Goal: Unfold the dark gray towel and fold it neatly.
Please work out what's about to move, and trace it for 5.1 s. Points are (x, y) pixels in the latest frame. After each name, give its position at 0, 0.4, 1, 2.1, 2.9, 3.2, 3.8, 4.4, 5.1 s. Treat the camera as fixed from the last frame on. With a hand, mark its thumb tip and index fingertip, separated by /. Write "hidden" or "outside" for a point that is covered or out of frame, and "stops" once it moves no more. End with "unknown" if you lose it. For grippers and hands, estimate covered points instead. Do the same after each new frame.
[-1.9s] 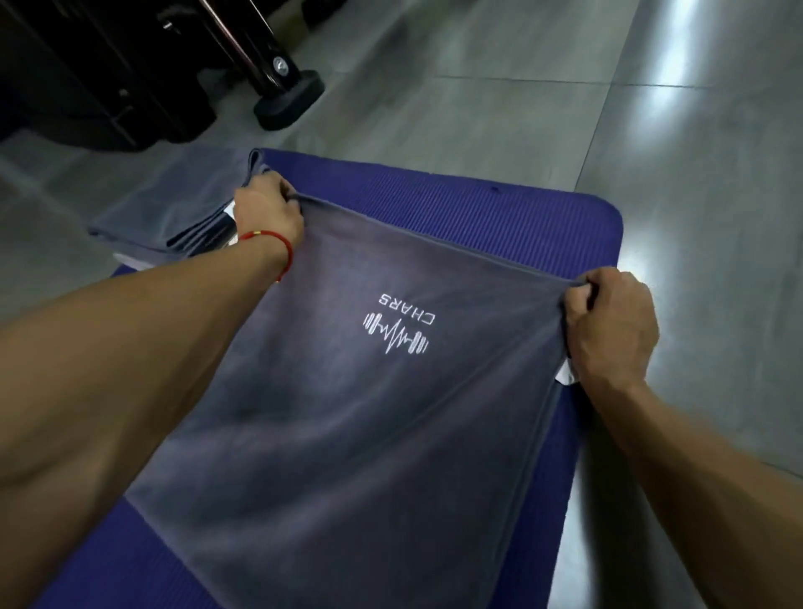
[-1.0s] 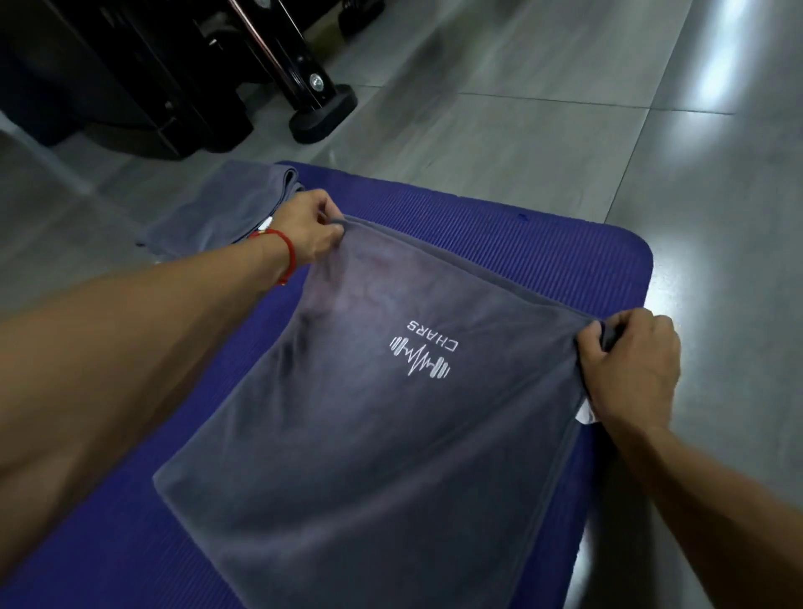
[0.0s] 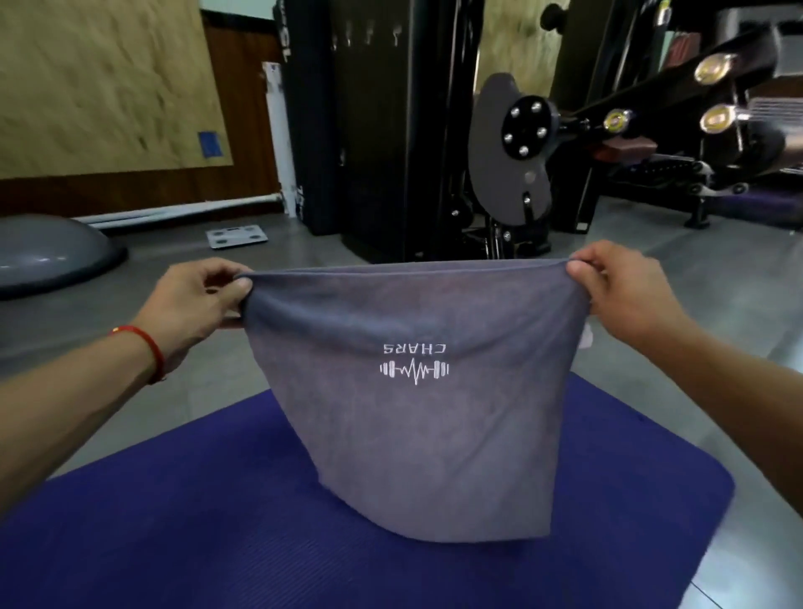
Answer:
dark gray towel with white logo: (420, 389) (325, 389) (291, 339) outside outside outside outside outside outside
left hand: (247, 283)/(258, 276) (126, 322)/(129, 321) (71, 339)/(68, 335) outside (186, 515)/(190, 511) (186, 520)/(173, 525) outside/(299, 604) outside outside
right hand: (571, 265)/(566, 266) (466, 253)/(464, 261) (434, 246)/(427, 252) (479, 586)/(484, 593) (388, 424)/(395, 421) (392, 430)/(397, 415) (413, 518)/(407, 477) outside/(472, 608) outside/(392, 602)

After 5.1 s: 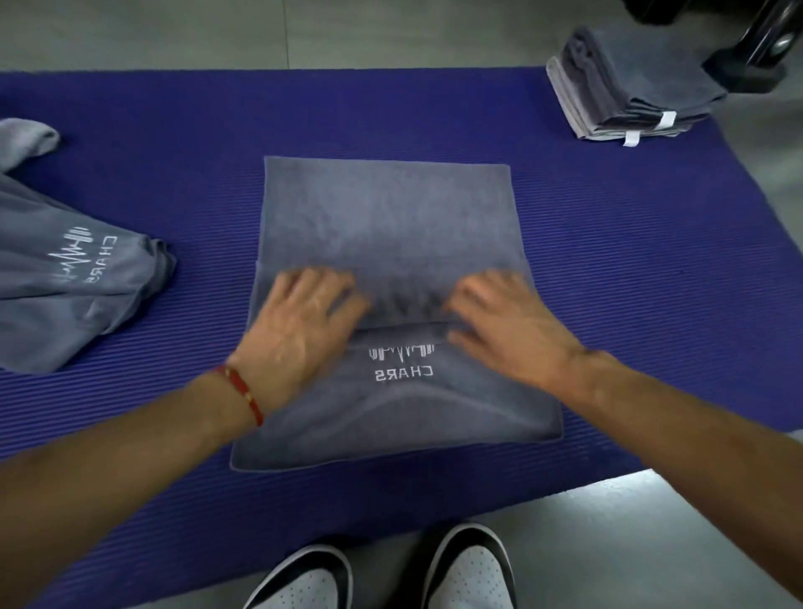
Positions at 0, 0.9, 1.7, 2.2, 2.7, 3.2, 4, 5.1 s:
dark gray towel with white logo: (395, 308) (395, 310) (399, 308) (395, 304) (398, 270) (397, 375) (395, 317) (395, 313)
left hand: (340, 318)/(351, 299) (315, 488)/(329, 481) (269, 340)/(269, 332) (255, 465)/(268, 442) (246, 280)/(245, 278) (226, 399)/(228, 399) (244, 251)/(242, 263) (397, 372)/(411, 329)
right hand: (453, 335)/(453, 308) (493, 460)/(496, 449) (522, 312)/(530, 302) (549, 439)/(536, 405) (548, 293)/(543, 289) (548, 378)/(556, 381) (518, 257)/(528, 263) (519, 309)/(548, 306)

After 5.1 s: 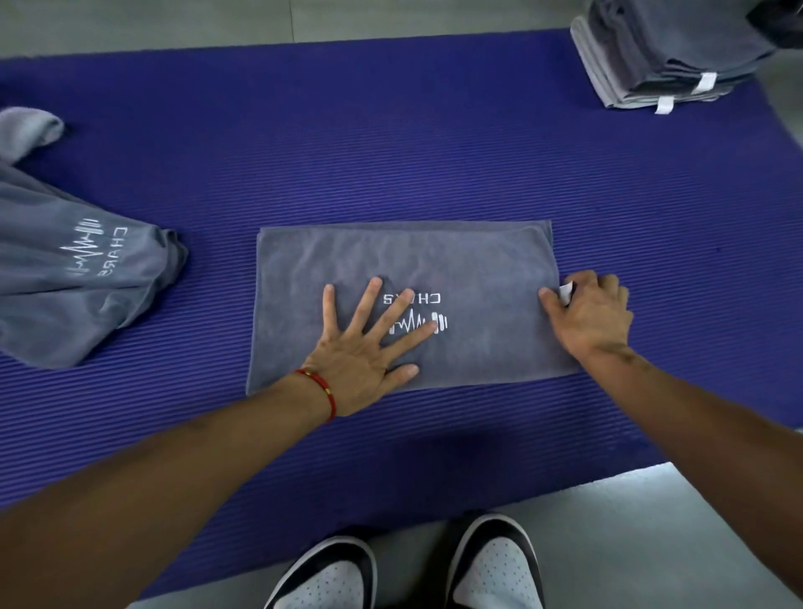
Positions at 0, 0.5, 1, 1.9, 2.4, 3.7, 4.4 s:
dark gray towel with white logo: (412, 301) (412, 303) (381, 307) (337, 311) (341, 302) outside (773, 23)
left hand: (416, 363)/(430, 318) (416, 366)/(431, 319) (427, 218)/(439, 246) (301, 251)/(305, 206) (307, 266)/(299, 245) outside outside
right hand: (543, 294)/(572, 291) (534, 281)/(545, 293) (426, 243)/(435, 233) (393, 304)/(387, 265) (406, 339)/(424, 328) outside outside

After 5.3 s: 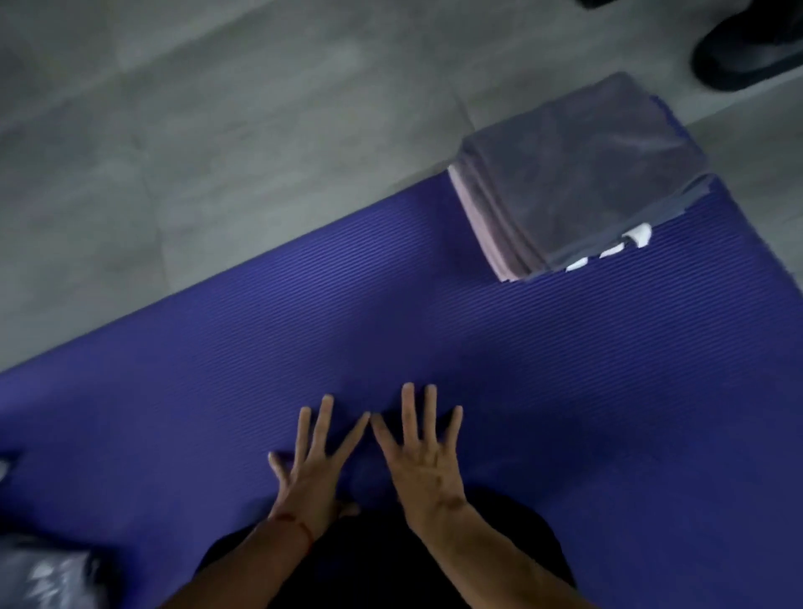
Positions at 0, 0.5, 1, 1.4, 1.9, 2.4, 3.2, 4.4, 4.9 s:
left hand: (363, 503)/(361, 411) (352, 503)/(360, 404) (358, 508)/(356, 416) (178, 604)/(168, 558) outside outside outside outside outside
right hand: (394, 486)/(375, 403) (402, 488)/(376, 400) (406, 484)/(375, 408) (230, 593)/(232, 567) outside outside outside/(204, 608) outside (235, 551)/(208, 552)

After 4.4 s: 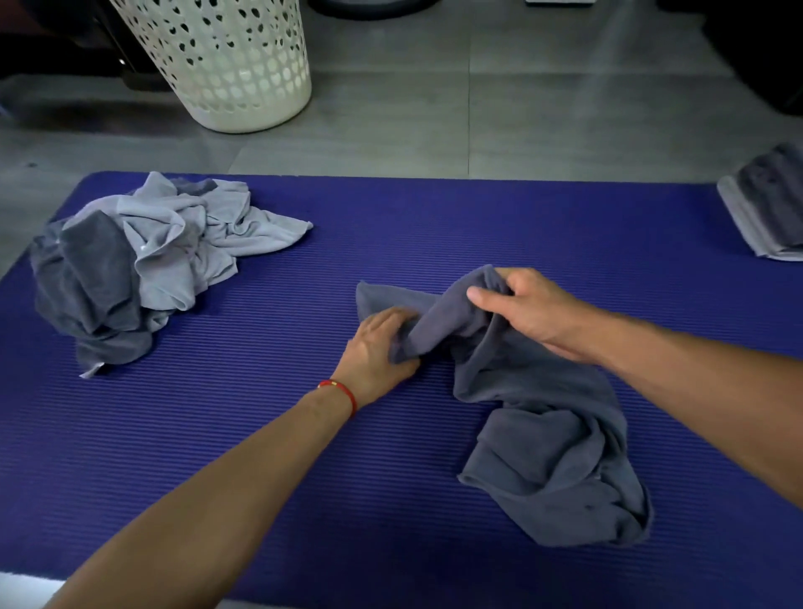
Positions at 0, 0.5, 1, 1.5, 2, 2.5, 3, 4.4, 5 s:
dark gray towel with white logo: (527, 396) (532, 413) (541, 412) (555, 316) (586, 174) (622, 335) (741, 382) (793, 409) (688, 361)
left hand: (417, 363)/(412, 325) (429, 407)/(425, 375) (405, 400)/(407, 401) (370, 142)/(386, 135) outside (478, 183)/(490, 170) (685, 209)/(685, 207) (524, 421)/(533, 385) (500, 409)/(453, 409)
right hand: (466, 291)/(462, 301) (567, 291)/(549, 281) (569, 260)/(564, 262) (742, 165)/(719, 145) outside outside outside (612, 386)/(598, 378) (562, 385)/(544, 355)

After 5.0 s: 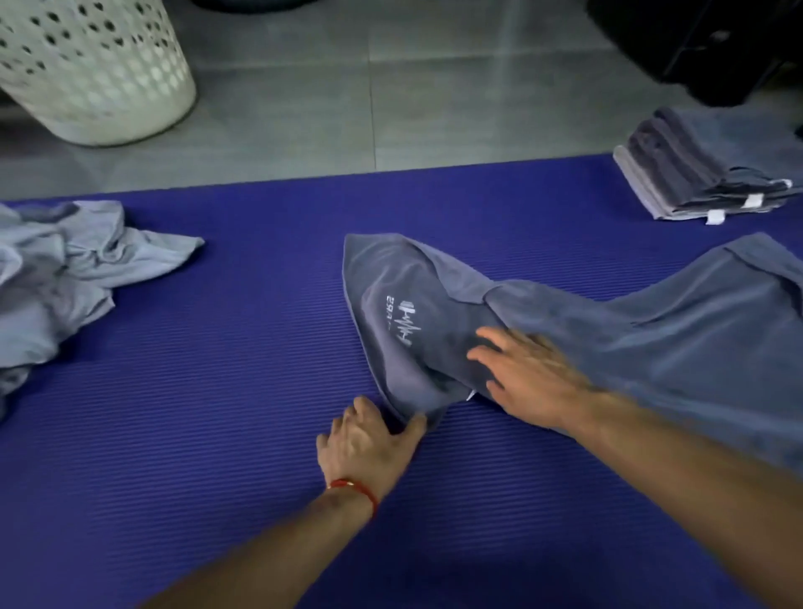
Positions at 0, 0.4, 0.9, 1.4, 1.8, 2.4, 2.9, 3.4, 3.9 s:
dark gray towel with white logo: (590, 339) (538, 347) (449, 413) (393, 419) (482, 385) (519, 376) (504, 377) (502, 382) (500, 374)
left hand: (423, 415)/(378, 421) (338, 433)/(344, 426) (243, 514)/(252, 491) (172, 531)/(174, 512) (204, 509)/(192, 495) (365, 523)/(371, 500) (350, 510)/(359, 507) (348, 548)/(344, 523) (278, 535)/(284, 527)
right hand: (484, 378)/(464, 348) (468, 327)/(454, 317) (331, 266)/(339, 253) (256, 255)/(256, 253) (388, 381)/(377, 370) (515, 504)/(510, 483) (504, 476)/(513, 477) (509, 518)/(494, 505) (482, 523)/(459, 505)

